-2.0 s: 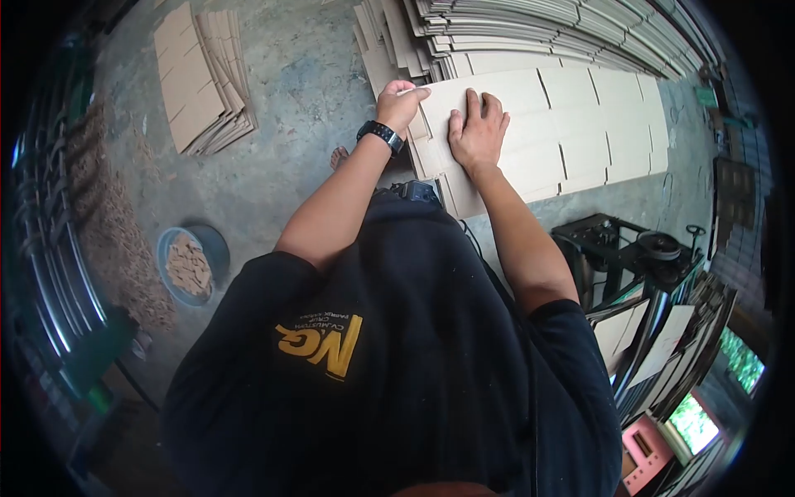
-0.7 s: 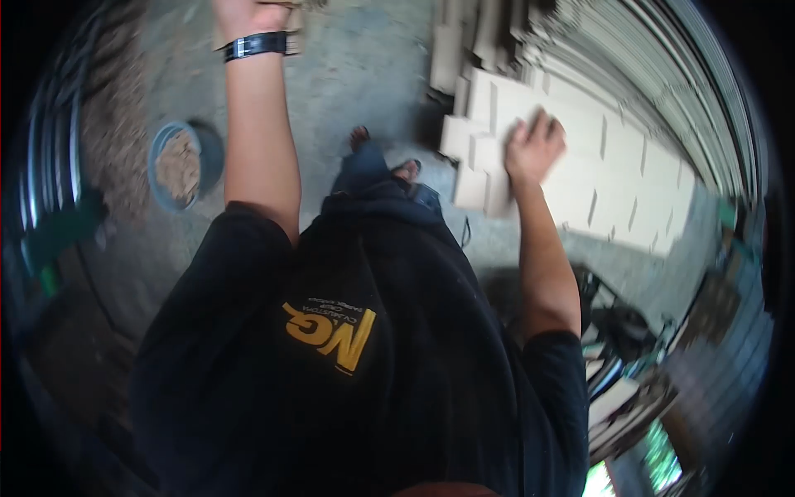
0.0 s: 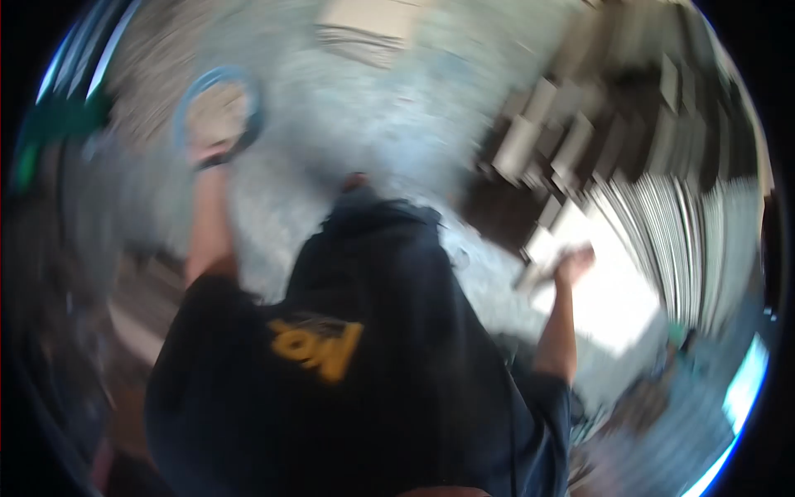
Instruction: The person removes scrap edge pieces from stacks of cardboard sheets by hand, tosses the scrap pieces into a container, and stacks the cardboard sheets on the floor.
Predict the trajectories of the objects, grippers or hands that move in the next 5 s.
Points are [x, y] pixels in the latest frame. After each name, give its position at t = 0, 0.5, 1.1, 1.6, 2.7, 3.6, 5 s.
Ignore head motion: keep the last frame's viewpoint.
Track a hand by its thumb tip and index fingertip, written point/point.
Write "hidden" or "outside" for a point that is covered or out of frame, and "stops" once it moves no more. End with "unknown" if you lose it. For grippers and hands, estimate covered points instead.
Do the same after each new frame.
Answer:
bunch of cardboard scrap tabs: hidden hidden [550, 211] [531, 217] [510, 116] hidden hidden
left hand: [203, 134]/[213, 128] [392, 110]/[392, 106] [563, 199]/[559, 213] [521, 192]/[527, 199] [488, 70]/[506, 86] [314, 102]/[319, 105] unknown
right hand: [573, 253]/[589, 248] [564, 272]/[579, 286] [565, 269]/[578, 285] [568, 272]/[580, 287] [522, 247]/[560, 233] [554, 310]/[557, 316] unknown

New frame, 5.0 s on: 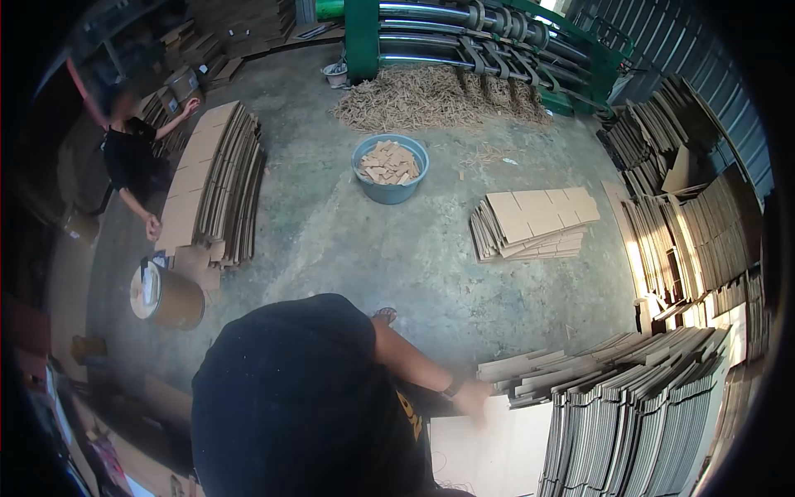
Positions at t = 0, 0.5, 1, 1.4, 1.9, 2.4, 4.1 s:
bundle of slotted cardboard sheets: hidden hidden [546, 370] [489, 300] [542, 214] [654, 71] [582, 171]

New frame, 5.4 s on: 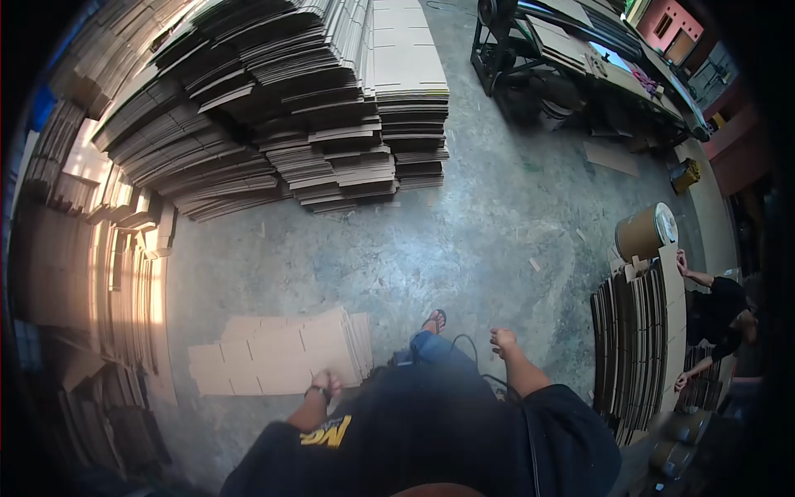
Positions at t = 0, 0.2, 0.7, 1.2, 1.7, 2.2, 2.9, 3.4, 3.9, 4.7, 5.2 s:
bundle of slotted cardboard sheets: [405, 50] [405, 50] [405, 50] [408, 45] [417, 42] [417, 44] [418, 57] [414, 78] [415, 71] [416, 77] [413, 80]
left hand: [328, 368]/[333, 375] [358, 297]/[362, 301] [434, 125]/[440, 133] [409, 75]/[413, 92] [428, 67]/[429, 85] [431, 76]/[431, 91] [418, 136]/[420, 148] [406, 137]/[417, 149] [406, 143]/[413, 155] [450, 135]/[443, 146] [458, 146]/[452, 148]
right hand: [489, 331]/[490, 331] [517, 325]/[517, 327] [531, 328]/[524, 331] [563, 215]/[558, 220] [537, 125]/[536, 130] [446, 41]/[446, 57] [425, 14]/[428, 18] [403, 16]/[407, 21] [408, 25]/[406, 19] [420, 98]/[409, 86] [420, 99]/[407, 88]

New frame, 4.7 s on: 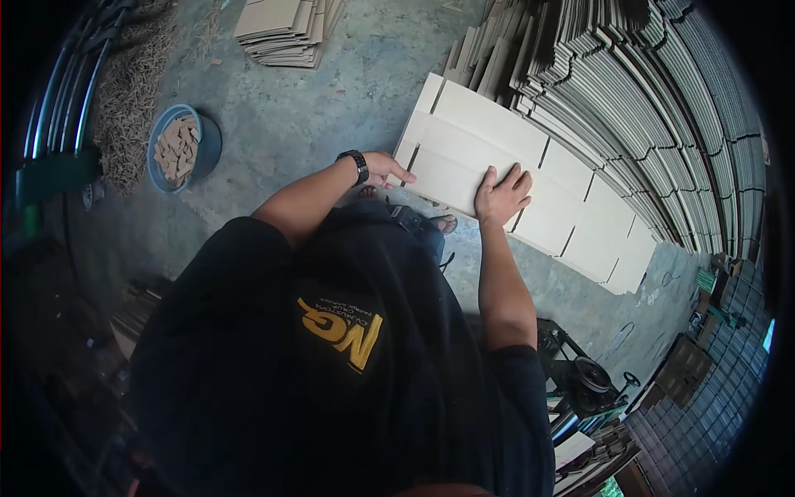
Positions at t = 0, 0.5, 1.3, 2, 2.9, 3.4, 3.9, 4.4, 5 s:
bundle of slotted cardboard sheets: [528, 180] [524, 171] [523, 176] [506, 176] [506, 176] [506, 176] [506, 176] [506, 176] [541, 176]
bunch of cardboard scrap tabs: [401, 162] [400, 161] [386, 148] [234, 254] [179, 212] [132, 168] hidden hidden hidden
left hand: [414, 177]/[413, 169] [399, 184]/[402, 179] [357, 160]/[360, 153] [247, 242]/[247, 254] [182, 201]/[191, 207] [128, 160]/[144, 160] [237, 132]/[241, 139] [393, 85]/[410, 105] [439, 72]/[438, 92]
right hand: [493, 170]/[520, 166] [491, 168]/[518, 162] [493, 172]/[520, 166] [232, 114]/[245, 87] unknown

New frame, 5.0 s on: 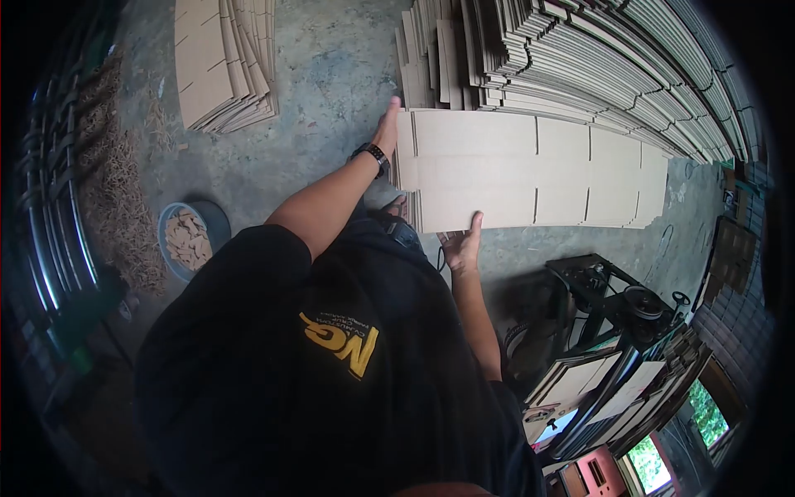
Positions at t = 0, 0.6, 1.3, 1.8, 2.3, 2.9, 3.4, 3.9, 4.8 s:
bundle of slotted cardboard sheets: [532, 171] [529, 161] [531, 165] [521, 155] [506, 150] [530, 172] [523, 194] [522, 183] [548, 194]
bunch of cardboard scrap tabs: hidden hidden [409, 115] [405, 106] [393, 105] [224, 143] [226, 242] [165, 238] hidden
left hand: [393, 101]/[401, 113] [417, 122]/[390, 100] [422, 124]/[401, 131] [420, 95]/[418, 102] [405, 97]/[406, 105] [204, 128]/[219, 133] [209, 245]/[212, 240] [169, 231]/[173, 233] [425, 135]/[419, 138]
right hand: [484, 214]/[463, 212] [477, 202]/[459, 197] [478, 198]/[464, 193] [473, 137]/[491, 138] [407, 82]/[432, 103] [440, 108]/[461, 123] [448, 135]/[463, 124] [468, 239]/[480, 243] [505, 220]/[495, 219]

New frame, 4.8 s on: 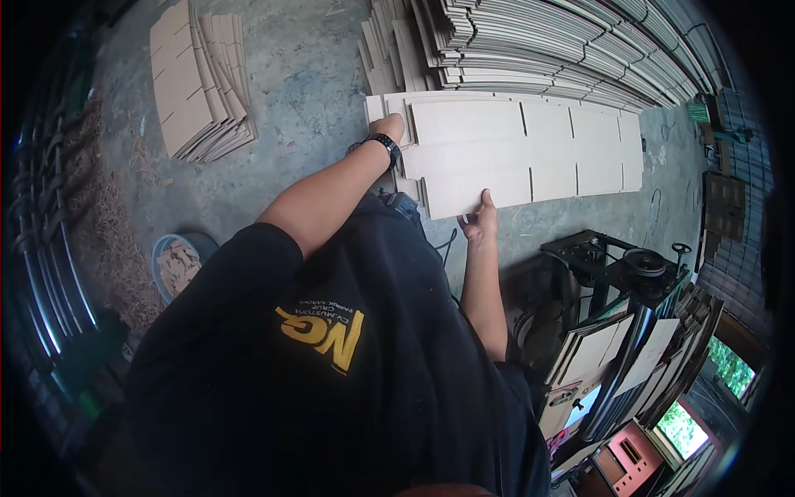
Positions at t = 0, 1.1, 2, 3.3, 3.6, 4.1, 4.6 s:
bundle of slotted cardboard sheets: [522, 152] [504, 148] [504, 141] [508, 144] [513, 146] stops
bunch of cardboard scrap tabs: hidden [376, 114] [381, 119] [238, 172] [227, 264] hidden hidden
left hand: [395, 118]/[391, 125] [384, 117]/[383, 117] [376, 97]/[373, 109] [221, 157]/[232, 163] [198, 249]/[217, 254] [182, 273]/[186, 268] [257, 188]/[263, 193]
right hand: [487, 189]/[477, 192] [465, 194]/[457, 198] [471, 183]/[473, 197] [378, 80]/[406, 92] [378, 80]/[391, 80] [472, 180]/[473, 180] [440, 295]/[433, 299]

